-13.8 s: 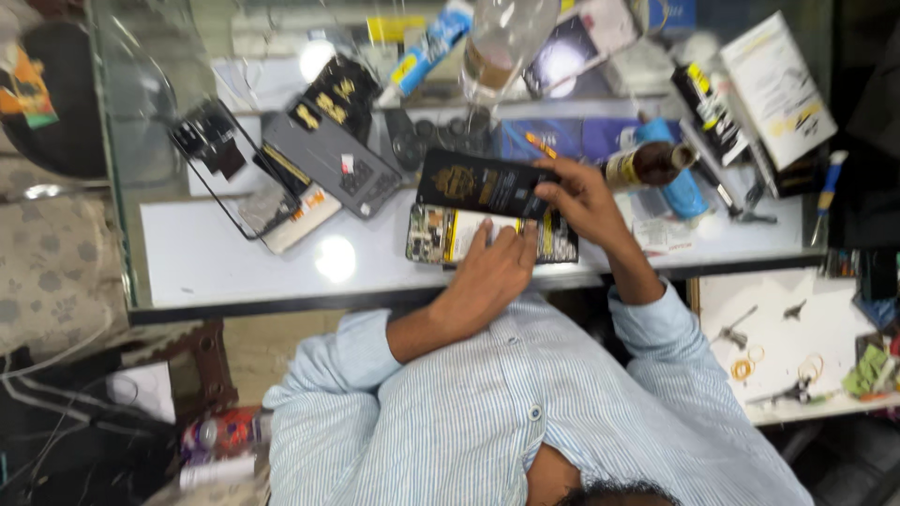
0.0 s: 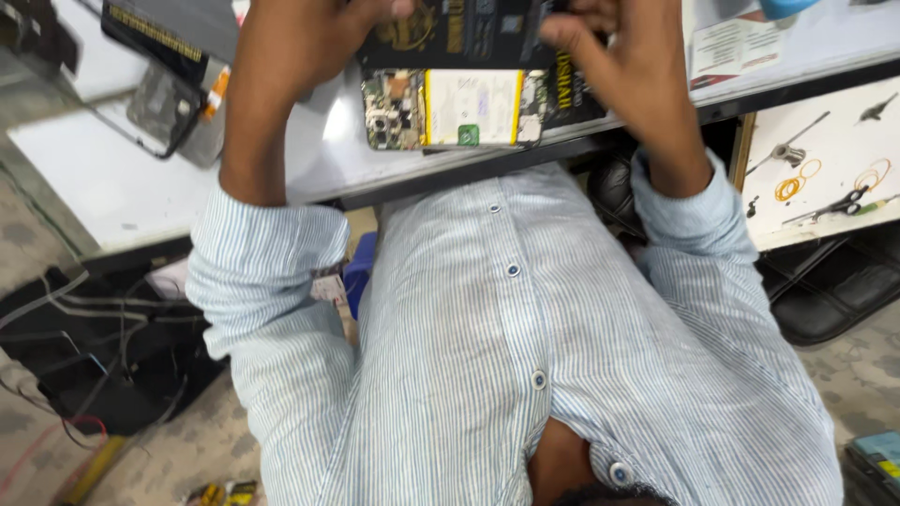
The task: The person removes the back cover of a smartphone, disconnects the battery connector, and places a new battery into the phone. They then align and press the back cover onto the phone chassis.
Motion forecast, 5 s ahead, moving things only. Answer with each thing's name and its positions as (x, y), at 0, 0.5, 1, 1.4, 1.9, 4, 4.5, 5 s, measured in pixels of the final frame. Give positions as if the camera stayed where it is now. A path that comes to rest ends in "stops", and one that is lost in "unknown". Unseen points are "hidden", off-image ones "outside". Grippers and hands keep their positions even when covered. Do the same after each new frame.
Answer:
black display panel with gold print: (457, 28) (456, 10) (448, 19) (444, 17) (439, 25) hidden hidden hidden

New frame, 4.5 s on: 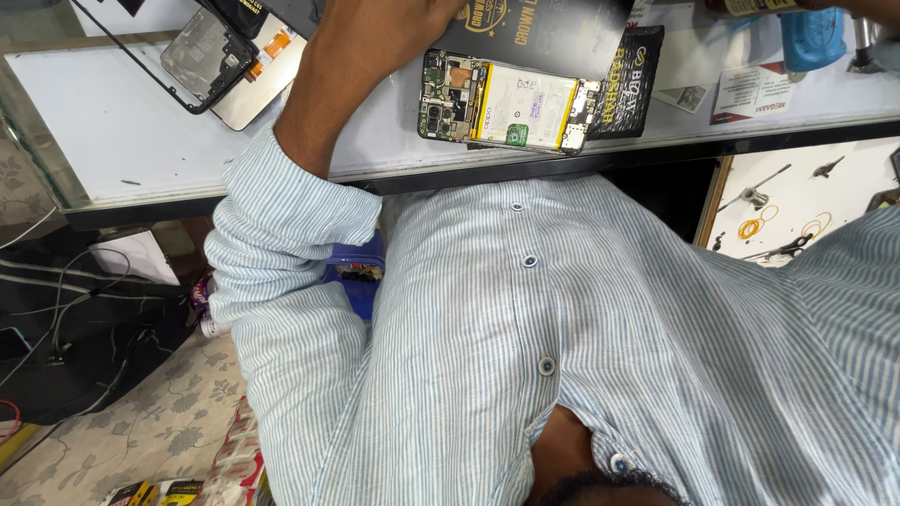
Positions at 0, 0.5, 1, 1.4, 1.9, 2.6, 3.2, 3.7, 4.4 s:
black display panel with gold print: hidden hidden outside (571, 26) stops
open phone chassis with battery: (506, 104) (506, 104) (506, 104) (497, 69) (495, 55) (514, 61) (522, 57) (540, 58) (538, 70)

